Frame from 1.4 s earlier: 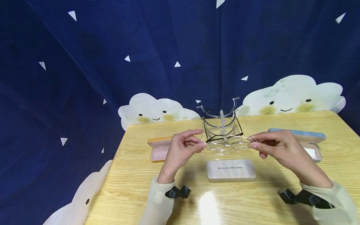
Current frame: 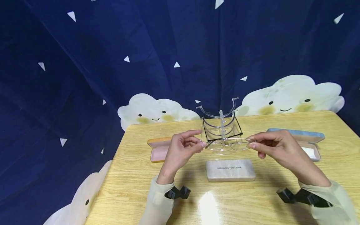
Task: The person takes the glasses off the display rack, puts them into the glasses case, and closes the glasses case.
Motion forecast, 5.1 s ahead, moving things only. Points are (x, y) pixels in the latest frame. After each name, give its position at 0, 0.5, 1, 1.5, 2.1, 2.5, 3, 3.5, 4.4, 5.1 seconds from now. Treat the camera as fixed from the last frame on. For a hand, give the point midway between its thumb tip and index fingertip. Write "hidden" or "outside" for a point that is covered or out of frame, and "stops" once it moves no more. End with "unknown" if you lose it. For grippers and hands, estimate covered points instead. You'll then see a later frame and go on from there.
thin gold metal-frame glasses: (228, 145) (228, 145) (228, 145) (228, 145) (228, 145) (228, 145) (228, 145) (228, 144) (222, 143) (206, 148)
left hand: (205, 138) (205, 138) (207, 139) (208, 140) (208, 142) (208, 142) (209, 142) (208, 143) (202, 140) (189, 145)
right hand: (249, 144) (250, 144) (250, 144) (250, 143) (250, 144) (249, 144) (251, 142) (250, 142) (243, 141) (228, 149)

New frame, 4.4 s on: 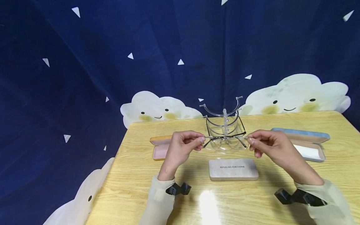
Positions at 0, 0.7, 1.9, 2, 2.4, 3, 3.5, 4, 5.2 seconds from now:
thin gold metal-frame glasses: (226, 142) (209, 147) (171, 146) (170, 146) (170, 147) (170, 150) stops
orange glasses case: (162, 149) (162, 149) (162, 149) (162, 149) (162, 149) (162, 149) (162, 149) (162, 149) (169, 148)
left hand: (206, 139) (192, 143) (159, 144) (158, 144) (158, 146) (159, 148) (158, 150) (158, 149) (154, 139)
right hand: (248, 141) (232, 148) (189, 144) (189, 144) (186, 146) (184, 149) (184, 150) (184, 152) (188, 136)

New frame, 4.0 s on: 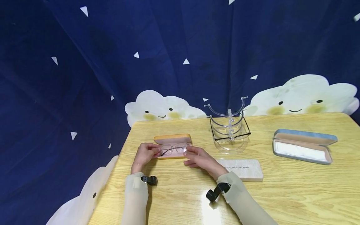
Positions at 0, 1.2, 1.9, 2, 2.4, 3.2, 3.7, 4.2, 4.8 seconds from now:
left hand: (162, 148) (158, 138) (157, 141) (158, 142) (159, 146) (159, 141) (159, 148) (159, 150) (161, 143)
right hand: (187, 151) (191, 136) (189, 140) (189, 141) (190, 143) (190, 143) (189, 149) stops

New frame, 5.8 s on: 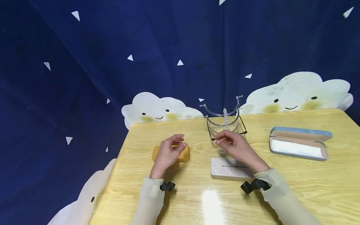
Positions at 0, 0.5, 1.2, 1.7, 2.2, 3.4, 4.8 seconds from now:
black half-rim glasses: (228, 133) (228, 133) (228, 133) (229, 137) (228, 137) (229, 142) (235, 140)
left hand: (187, 140) (199, 136) (210, 132) (212, 135) (212, 135) (212, 136) (214, 138)
right hand: (217, 140) (244, 130) (251, 125) (247, 128) (246, 131) (246, 134) (257, 127)

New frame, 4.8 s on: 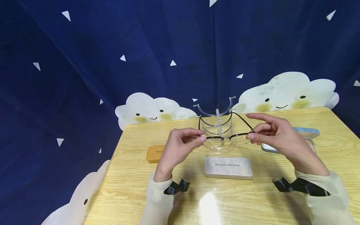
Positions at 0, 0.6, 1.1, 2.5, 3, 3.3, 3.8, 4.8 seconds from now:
left hand: (207, 137) (205, 129) stops
right hand: (248, 125) (249, 126) (248, 125) (247, 130) stops

